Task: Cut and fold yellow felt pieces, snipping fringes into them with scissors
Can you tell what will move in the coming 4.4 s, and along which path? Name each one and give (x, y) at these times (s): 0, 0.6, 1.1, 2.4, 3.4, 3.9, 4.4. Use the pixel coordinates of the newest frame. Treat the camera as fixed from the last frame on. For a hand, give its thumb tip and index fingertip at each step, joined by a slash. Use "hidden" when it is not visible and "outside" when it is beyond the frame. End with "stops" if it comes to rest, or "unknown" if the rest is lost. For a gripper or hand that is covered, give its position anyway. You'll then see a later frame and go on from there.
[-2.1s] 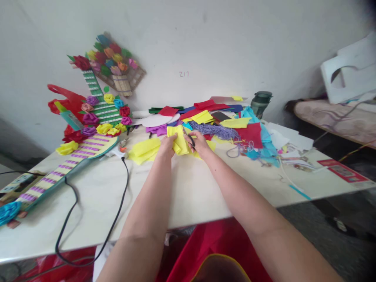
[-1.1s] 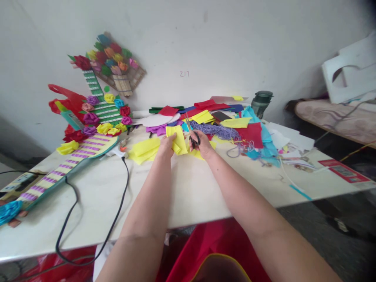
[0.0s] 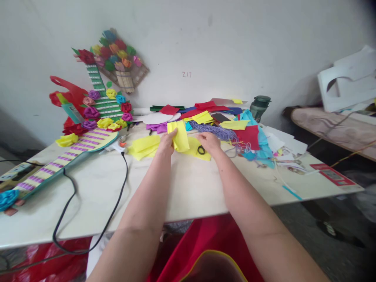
yellow felt piece: (179, 136) (188, 135) (189, 134) (187, 136) (186, 139) (188, 142) (187, 142)
left hand: (178, 129)/(177, 127) (186, 133)/(185, 132) (186, 131)/(181, 129) (185, 134)/(185, 132) (185, 138)/(184, 136) (184, 135)/(185, 136) (181, 131)/(181, 132)

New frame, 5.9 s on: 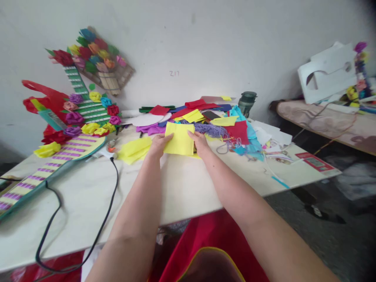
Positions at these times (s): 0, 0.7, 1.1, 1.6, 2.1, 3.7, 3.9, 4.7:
yellow felt piece: (179, 139) (179, 139) (178, 138) (178, 138) (185, 134) (192, 135) (197, 131) (202, 131)
yellow felt piece: hidden hidden hidden hidden (172, 141) (139, 145) stops
left hand: (175, 135)/(175, 136) (175, 136)/(175, 137) (174, 135)/(173, 136) (174, 135)/(173, 136) (172, 134)/(172, 137) (140, 129)/(136, 125) (172, 134)/(168, 133) (182, 149)/(181, 150)
right hand: (188, 130)/(186, 134) (186, 134)/(188, 137) (189, 133)/(191, 126) (190, 132)/(190, 131) (194, 131)/(194, 133) (199, 128)/(199, 129) (205, 127)/(206, 127) (211, 126)/(212, 126)

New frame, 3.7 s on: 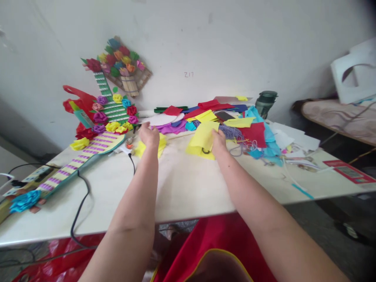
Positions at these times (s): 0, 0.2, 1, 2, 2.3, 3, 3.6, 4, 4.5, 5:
yellow felt piece: (205, 136) (210, 132) (215, 131) (204, 136) (195, 147) (196, 145) (193, 148) (194, 148) stops
long yellow felt strip: (198, 151) (198, 151) (198, 151) (198, 151) (198, 151) (198, 151) (198, 151) (185, 149) stops
left hand: (155, 128)/(152, 124) (184, 133)/(181, 133) (194, 149)/(193, 149) (184, 145)/(182, 139) (177, 145)/(176, 138) (181, 144)/(181, 143) (180, 142)/(177, 145) (176, 137)/(177, 143) (182, 147)/(181, 145) (178, 153)/(181, 144)
right hand: (212, 129)/(213, 130) (218, 127)/(219, 128) (224, 127)/(226, 126) (214, 130)/(212, 129) (201, 139)/(202, 138) (202, 135)/(203, 135) (199, 139)/(200, 139) (201, 139)/(202, 139) stops

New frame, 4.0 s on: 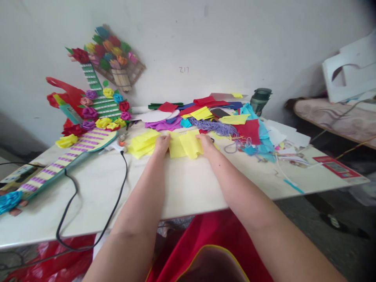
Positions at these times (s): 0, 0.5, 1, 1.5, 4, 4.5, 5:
yellow felt piece: (189, 145) (190, 144) (191, 144) (192, 142) (181, 143) (182, 144) (182, 146)
long yellow felt strip: (177, 146) (176, 148) (176, 147) (175, 145) (211, 146) stops
left hand: (170, 135)/(171, 140) (177, 144)/(175, 142) (172, 151)/(176, 141) (172, 148)/(176, 138) (171, 136)/(175, 134) (170, 138)/(173, 134) (175, 136)/(175, 135)
right hand: (196, 136)/(197, 136) (196, 136)/(196, 136) (197, 135)/(197, 135) (199, 133)/(198, 132) (186, 136)/(186, 135) (187, 137)/(185, 136) (187, 138)/(186, 138)

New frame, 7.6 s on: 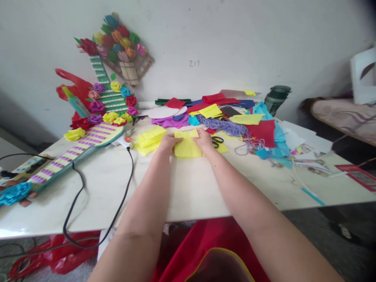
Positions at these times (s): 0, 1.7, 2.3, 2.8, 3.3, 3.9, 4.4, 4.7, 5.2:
long yellow felt strip: (221, 147) (204, 145) (203, 145) (203, 144) (203, 144) (200, 144) (201, 143) stops
right hand: (193, 138)/(192, 130) (210, 139)/(208, 135) (213, 139)/(214, 136) (214, 136)/(214, 132) (226, 132)/(228, 128) (209, 147)/(211, 143) (212, 142)/(212, 140) (227, 131)/(229, 128) (221, 137)/(218, 137)

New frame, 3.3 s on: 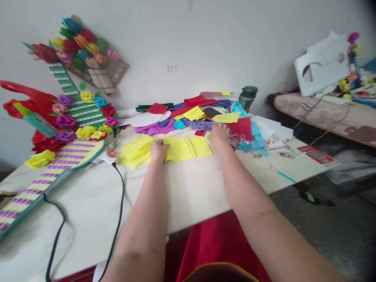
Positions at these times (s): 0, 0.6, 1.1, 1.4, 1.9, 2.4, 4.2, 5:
right hand: (212, 133)/(212, 129) (199, 149)/(200, 145) (201, 144)/(200, 141) (213, 131)/(213, 129) (208, 138)/(205, 138) (208, 144)/(205, 142) (172, 155)/(171, 144) (172, 155)/(171, 146)

